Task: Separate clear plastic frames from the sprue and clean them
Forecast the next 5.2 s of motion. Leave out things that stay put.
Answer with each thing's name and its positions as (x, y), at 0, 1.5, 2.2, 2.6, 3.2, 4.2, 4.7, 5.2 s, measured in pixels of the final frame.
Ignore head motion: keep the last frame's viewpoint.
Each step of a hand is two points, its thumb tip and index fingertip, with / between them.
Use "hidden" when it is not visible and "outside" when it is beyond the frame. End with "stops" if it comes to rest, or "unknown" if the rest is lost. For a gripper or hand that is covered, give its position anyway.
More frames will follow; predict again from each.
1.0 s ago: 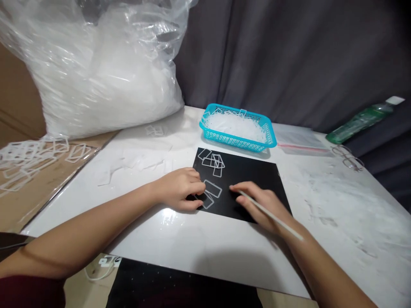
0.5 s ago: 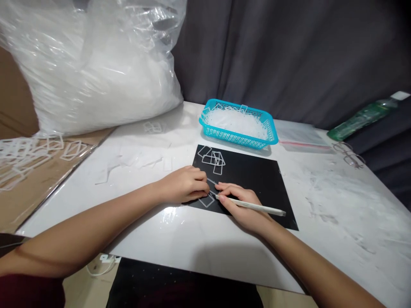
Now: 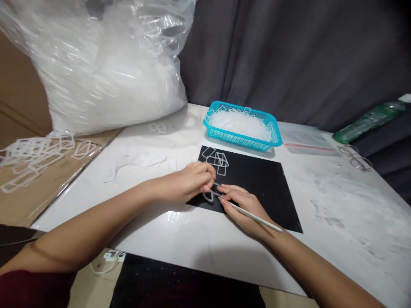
white craft knife: (250, 215) (258, 228) (277, 214) (260, 235) (389, 195) (337, 199) (314, 202) (295, 201)
bunch of clear plastic frames: (216, 160) (216, 160) (216, 160) (216, 160) (218, 160) (229, 114) hidden hidden
clear rectangular plastic frame: (213, 181) (213, 167) (213, 167) (213, 167) hidden hidden hidden hidden
clear rectangular plastic frame: (208, 196) (219, 189) (224, 189) (223, 183) hidden hidden hidden hidden
left hand: (207, 187)/(204, 191) (212, 197)/(212, 193) (225, 193)/(219, 189) (224, 190)/(220, 196) (212, 162)/(209, 163) (232, 109)/(233, 114) unknown
right hand: (224, 202)/(222, 206) (229, 213)/(223, 212) (242, 192)/(245, 201) (236, 203)/(230, 200) (364, 179)/(361, 182) (314, 170)/(311, 174) (292, 175)/(286, 177) (269, 184)/(266, 188)

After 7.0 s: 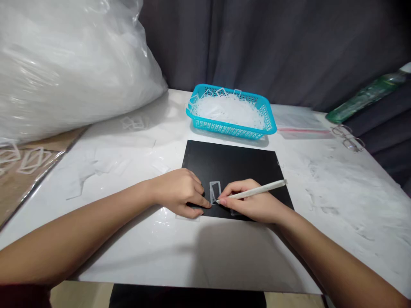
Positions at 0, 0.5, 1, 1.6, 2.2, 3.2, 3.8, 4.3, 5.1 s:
white craft knife: (253, 192) (257, 222) (271, 207) (332, 175) (274, 203) (274, 250) (282, 250) (280, 234) (283, 227)
clear rectangular plastic frame: (215, 192) (215, 192) (222, 191) (217, 195) (220, 194) (229, 205) (225, 210) (228, 206) (233, 202)
left hand: (202, 210)/(211, 212) (203, 210)/(211, 209) (203, 209)/(212, 208) (205, 205)/(201, 207) (215, 206)/(217, 200) (221, 218)/(224, 215) (221, 217)/(222, 216) (234, 218)/(238, 199) (232, 207)/(236, 194)
right hand: (221, 200)/(220, 205) (222, 208)/(220, 213) (256, 175)/(248, 170) (311, 171)/(315, 177) (237, 202)/(239, 206) (233, 226)/(256, 234) (235, 227)/(262, 225) (241, 211)/(268, 219) (240, 197)/(260, 197)

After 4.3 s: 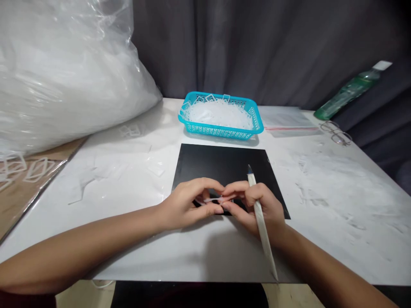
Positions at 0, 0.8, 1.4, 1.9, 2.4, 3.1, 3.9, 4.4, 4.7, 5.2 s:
white craft knife: (261, 222) (265, 216) (263, 221) (292, 218) (301, 230) (289, 225) (297, 238) (299, 238) (294, 235) (288, 250)
clear rectangular plastic frame: (214, 200) (219, 196) (217, 207) (219, 209) (224, 210) (218, 215) (220, 212) (220, 211) (219, 211) (219, 207)
left hand: (221, 211)/(224, 193) (220, 202)/(223, 190) (221, 202)/(218, 207) (220, 214)/(223, 211) (221, 215)/(223, 211) (219, 214)/(220, 215) (218, 211)/(222, 211) (217, 207)/(220, 207) stops
right hand: (228, 205)/(251, 210) (226, 192)/(244, 191) (225, 196)/(240, 197) (290, 210)/(246, 183) (246, 224)/(244, 213) (241, 228)/(234, 223) (238, 224)/(229, 223) (240, 224)/(238, 220) (237, 222)/(235, 220) (240, 203)/(228, 204)

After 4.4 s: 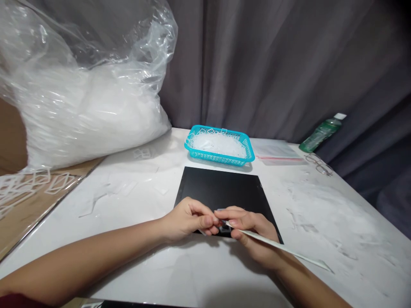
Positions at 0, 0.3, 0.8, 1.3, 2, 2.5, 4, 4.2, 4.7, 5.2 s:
white craft knife: (277, 246) (275, 245) (272, 259) (275, 249) (274, 257) (275, 257) (276, 244) (269, 262) (259, 260) (305, 229)
clear rectangular plastic frame: (218, 223) (217, 223) (217, 221) (218, 220) (219, 218) (219, 214) (218, 216) (221, 222) (214, 230) hidden
left hand: (215, 221)/(218, 223) (215, 220)/(218, 224) (216, 219)/(218, 222) (215, 221)/(218, 222) (218, 221)/(220, 216) (218, 220)/(221, 216) (218, 223)/(223, 217) (220, 231)/(223, 221) (218, 228)/(218, 219) (220, 233)/(227, 215)
right hand: (234, 236)/(232, 231) (232, 235)/(229, 232) (234, 220)/(225, 218) (232, 233)/(231, 232) (231, 232)/(228, 231) (230, 225)/(229, 228) (236, 219)/(234, 210) (227, 221)/(219, 212) (221, 237)/(223, 227) (286, 192)/(287, 190)

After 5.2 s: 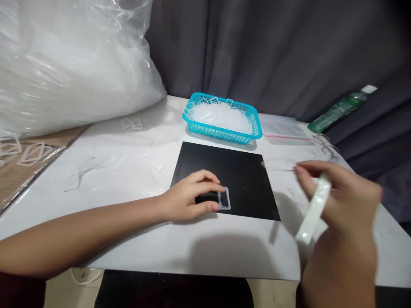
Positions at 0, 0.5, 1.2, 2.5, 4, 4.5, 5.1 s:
white craft knife: (313, 210) (323, 209) (257, 199) (248, 200) (270, 196) (261, 188) (242, 196)
clear rectangular plastic frame: (224, 198) (219, 197) (211, 195) (209, 198) (209, 198) (209, 197) (207, 195)
left hand: (221, 212)/(228, 194) (217, 212)/(218, 209) (203, 197)/(217, 193) (206, 208)/(215, 171) (204, 207)/(217, 183) (212, 181)/(209, 184) (203, 206)/(215, 179)
right hand: (297, 173)/(298, 170) (266, 174)/(247, 174) (221, 196)/(220, 199) (216, 206)/(215, 211) (226, 189)/(227, 193) (228, 182)/(231, 187) (210, 203)/(208, 205)

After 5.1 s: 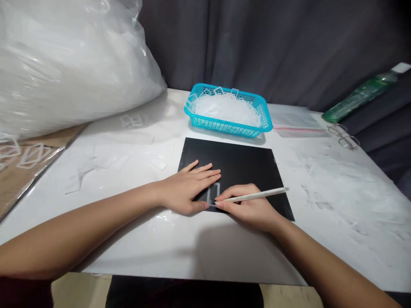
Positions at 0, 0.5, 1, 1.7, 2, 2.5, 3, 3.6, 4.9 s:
white craft knife: (253, 196) (256, 203) (253, 249) (298, 184) (296, 207) (293, 200) (299, 206) (295, 208) (307, 221)
clear rectangular plastic frame: (213, 194) (214, 195) (212, 193) (214, 195) (218, 191) (218, 197) (221, 194) (226, 195) (228, 204)
left hand: (209, 206)/(221, 177) (211, 206)/(221, 174) (210, 205)/(219, 169) (208, 208)/(218, 197) (221, 182)/(216, 188) (226, 179)/(216, 188) (224, 176)/(216, 185) (225, 179)/(217, 187) (225, 188)/(220, 197)
right hand: (217, 204)/(215, 205) (220, 205)/(217, 209) (228, 201)/(221, 202) (265, 173)/(266, 176) (244, 197)/(243, 193) (245, 190)/(247, 192) (249, 187)/(248, 188) (242, 189)/(241, 189) (245, 203)/(249, 201)

